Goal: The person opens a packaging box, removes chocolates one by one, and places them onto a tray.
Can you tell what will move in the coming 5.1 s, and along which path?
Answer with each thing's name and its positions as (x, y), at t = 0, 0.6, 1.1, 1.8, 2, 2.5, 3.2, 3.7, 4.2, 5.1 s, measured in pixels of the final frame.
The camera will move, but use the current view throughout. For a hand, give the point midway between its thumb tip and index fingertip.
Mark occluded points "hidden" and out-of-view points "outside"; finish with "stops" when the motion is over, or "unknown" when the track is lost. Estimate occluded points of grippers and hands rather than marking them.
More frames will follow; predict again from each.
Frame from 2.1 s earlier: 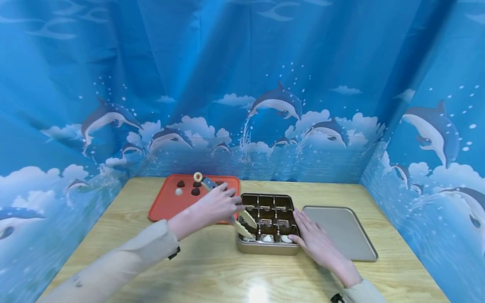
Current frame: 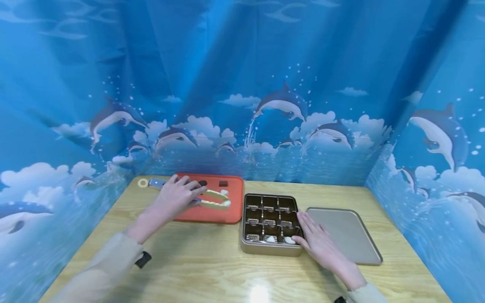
cream and blue tongs: (189, 193) (141, 198) (143, 199) (163, 196) (179, 194) (213, 194) (255, 204) (268, 207) (266, 209) (252, 202)
white oval chocolate: (227, 203) (180, 199) (178, 202) stops
white teardrop-shaped chocolate: (271, 240) (271, 240) (271, 240) (271, 240) (271, 240) (271, 240) (271, 240) (271, 240) (273, 240) (273, 227)
left hand: (204, 198) (157, 197) (157, 199) (181, 195) (197, 196) (230, 201) (265, 215) (273, 220) (273, 220) (263, 210)

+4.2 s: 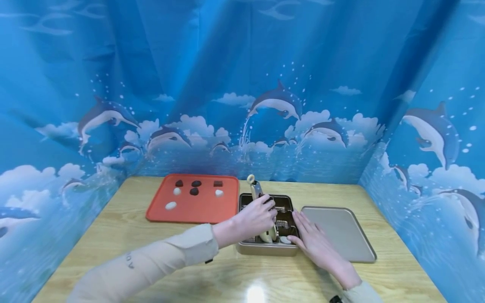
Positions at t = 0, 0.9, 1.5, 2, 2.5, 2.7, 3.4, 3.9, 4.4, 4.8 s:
cream and blue tongs: (261, 209) (247, 203) (198, 182) (161, 187) (164, 191) (163, 190) (183, 200) (223, 196) (257, 204) (272, 208)
white teardrop-shaped chocolate: (268, 240) (269, 227) (234, 200) (195, 204) (193, 207) (193, 206) hidden hidden (193, 205) (193, 205)
left hand: (268, 220) (258, 210) (213, 189) (174, 192) (176, 197) (176, 197) (202, 199) (240, 201) (271, 214) (280, 217)

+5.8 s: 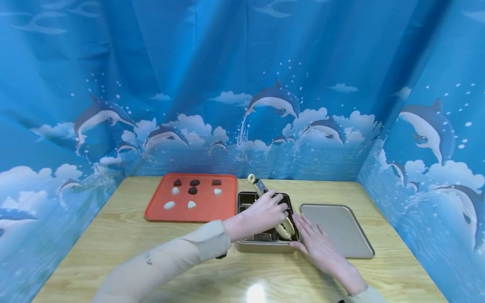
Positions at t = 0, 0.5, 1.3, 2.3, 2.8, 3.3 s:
cream and blue tongs: (272, 209) (254, 203) (189, 186) (184, 194) (180, 196) hidden
white rounded chocolate: (289, 237) (283, 224) (226, 195) (218, 203) (214, 206) (214, 206)
left hand: (281, 216) (268, 212) (207, 190) (200, 198) (194, 197) unknown

